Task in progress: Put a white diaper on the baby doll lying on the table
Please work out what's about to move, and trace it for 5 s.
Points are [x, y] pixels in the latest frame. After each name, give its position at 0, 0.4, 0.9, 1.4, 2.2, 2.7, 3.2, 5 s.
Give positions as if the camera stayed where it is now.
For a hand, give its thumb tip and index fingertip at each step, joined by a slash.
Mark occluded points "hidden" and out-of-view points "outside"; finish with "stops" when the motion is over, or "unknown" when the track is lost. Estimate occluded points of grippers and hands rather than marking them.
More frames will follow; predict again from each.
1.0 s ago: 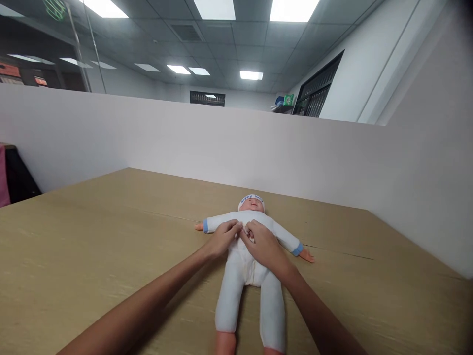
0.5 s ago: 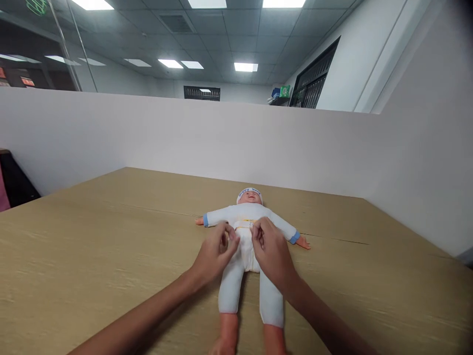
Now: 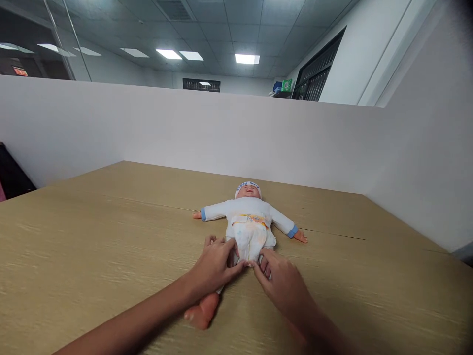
baby doll in white outfit and blue hat: [248, 226] [248, 226] [248, 226] [248, 226] [248, 226] [248, 226] [248, 226] outside
left hand: [247, 264]/[234, 261] [242, 261]/[241, 260] [241, 258]/[235, 249] [245, 254]/[240, 252] [242, 229]/[239, 227] [272, 239]/[269, 222] [267, 238]/[267, 222] outside
right hand: [256, 261]/[261, 270] [254, 272]/[253, 264] [256, 262]/[261, 259] [259, 257]/[261, 261] [267, 224]/[276, 231] [279, 221]/[283, 232] [266, 224]/[262, 224] outside

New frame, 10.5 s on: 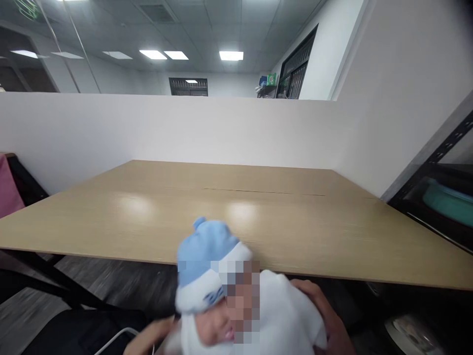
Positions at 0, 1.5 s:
baby doll in white outfit and blue hat: [259, 314] [245, 203]
left hand: [205, 339]/[197, 291] [224, 194]/[217, 190]
right hand: [290, 323]/[282, 288] [269, 198]/[269, 193]

